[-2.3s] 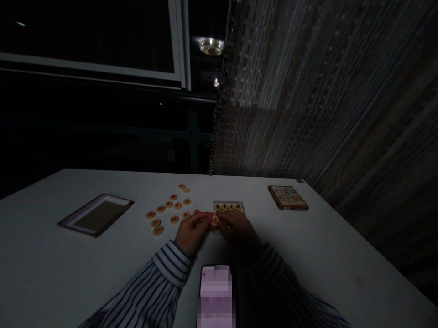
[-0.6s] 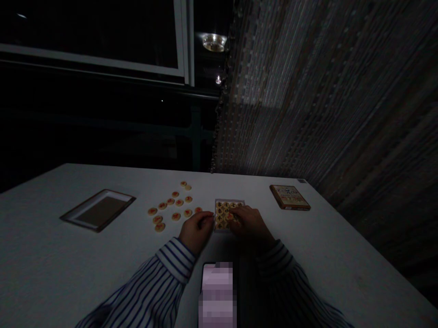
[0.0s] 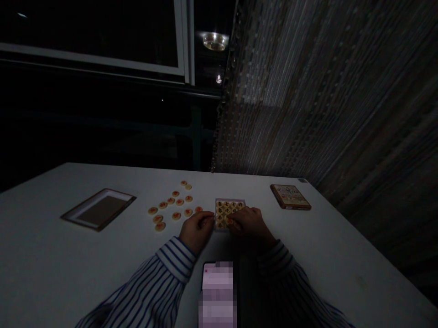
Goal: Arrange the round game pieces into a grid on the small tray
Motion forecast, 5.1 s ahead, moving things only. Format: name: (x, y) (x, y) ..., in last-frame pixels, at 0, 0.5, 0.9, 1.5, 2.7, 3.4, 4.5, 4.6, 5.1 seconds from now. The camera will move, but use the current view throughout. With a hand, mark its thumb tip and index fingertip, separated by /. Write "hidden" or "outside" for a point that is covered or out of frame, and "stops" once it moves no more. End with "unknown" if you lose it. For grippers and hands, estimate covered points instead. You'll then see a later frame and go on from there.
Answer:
left hand: (213, 219)/(214, 216) (213, 219)/(215, 216) (213, 219)/(215, 216) (213, 218)/(215, 217) (213, 219)/(215, 217) (212, 218)/(214, 217) (180, 211)/(178, 203) (179, 213)/(175, 204) (179, 216)/(178, 211)
right hand: (231, 224)/(229, 220) (231, 224)/(228, 220) (232, 224)/(228, 221) (231, 225)/(229, 222) (232, 225)/(228, 221) (239, 211)/(234, 208) (238, 212)/(234, 209) stops

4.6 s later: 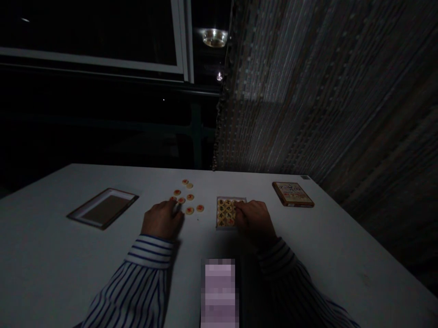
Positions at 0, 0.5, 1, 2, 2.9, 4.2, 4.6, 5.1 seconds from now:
round wooden game piece with red character: hidden hidden hidden (191, 206) (204, 212) (208, 214) (212, 217) (219, 216)
left hand: (180, 212)/(177, 203) (180, 214)/(179, 210) (180, 213)/(179, 207) (193, 207)/(191, 198) (205, 215)/(205, 205) (214, 215)/(210, 212) (214, 214)/(213, 214) (217, 215)/(220, 212)
right hand: (238, 210)/(234, 207) (237, 212)/(234, 210) (237, 212)/(233, 210) (237, 212)/(233, 211) (238, 212)/(233, 210) (236, 212)/(232, 210) (235, 213)/(232, 211) (228, 217)/(226, 216)

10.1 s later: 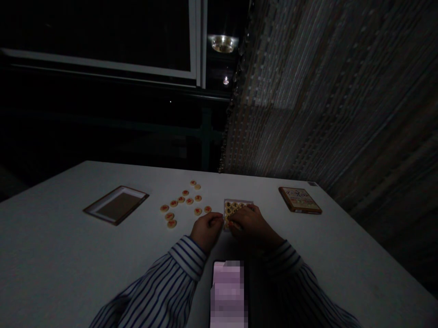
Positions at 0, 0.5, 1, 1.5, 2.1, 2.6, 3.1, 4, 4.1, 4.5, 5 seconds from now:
left hand: (223, 219)/(224, 218) (223, 219)/(224, 219) (222, 219)/(222, 220) (230, 228)/(226, 234) (220, 219)/(218, 223) (216, 217)/(214, 222) (214, 218)/(215, 222) (192, 184)/(194, 183) (191, 183)/(194, 181) (191, 184)/(195, 178) (196, 182)/(198, 179)
right hand: (232, 225)/(229, 222) (235, 216)/(236, 220) (241, 211)/(241, 213) (243, 210)/(242, 212) (244, 210)/(242, 211) (244, 211)/(243, 213) (246, 210)/(245, 215) (212, 180)/(209, 181) (210, 180)/(207, 180) (208, 186)/(205, 185) (209, 186)/(205, 185)

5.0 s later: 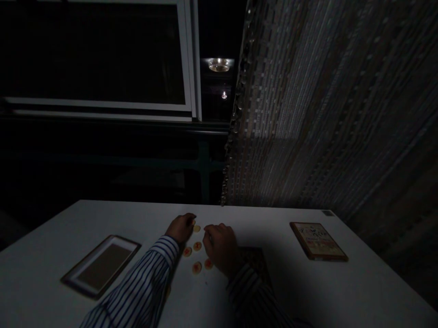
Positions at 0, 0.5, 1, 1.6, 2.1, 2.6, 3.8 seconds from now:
round wooden game piece with red character: (193, 222) (192, 220) (197, 224) (210, 237) (219, 252) (223, 259) (229, 263)
left hand: (194, 223)/(197, 217) (193, 220)/(194, 214) (199, 226)/(200, 217) (211, 240)/(211, 228) (221, 255)/(218, 244) (225, 263)/(222, 251) (226, 263)/(223, 255)
right hand: (208, 234)/(204, 233) (212, 231)/(207, 228) (230, 228)/(225, 224) (240, 239)/(234, 235) (235, 246)/(230, 243) (232, 254)/(229, 251) (232, 259)/(228, 259)

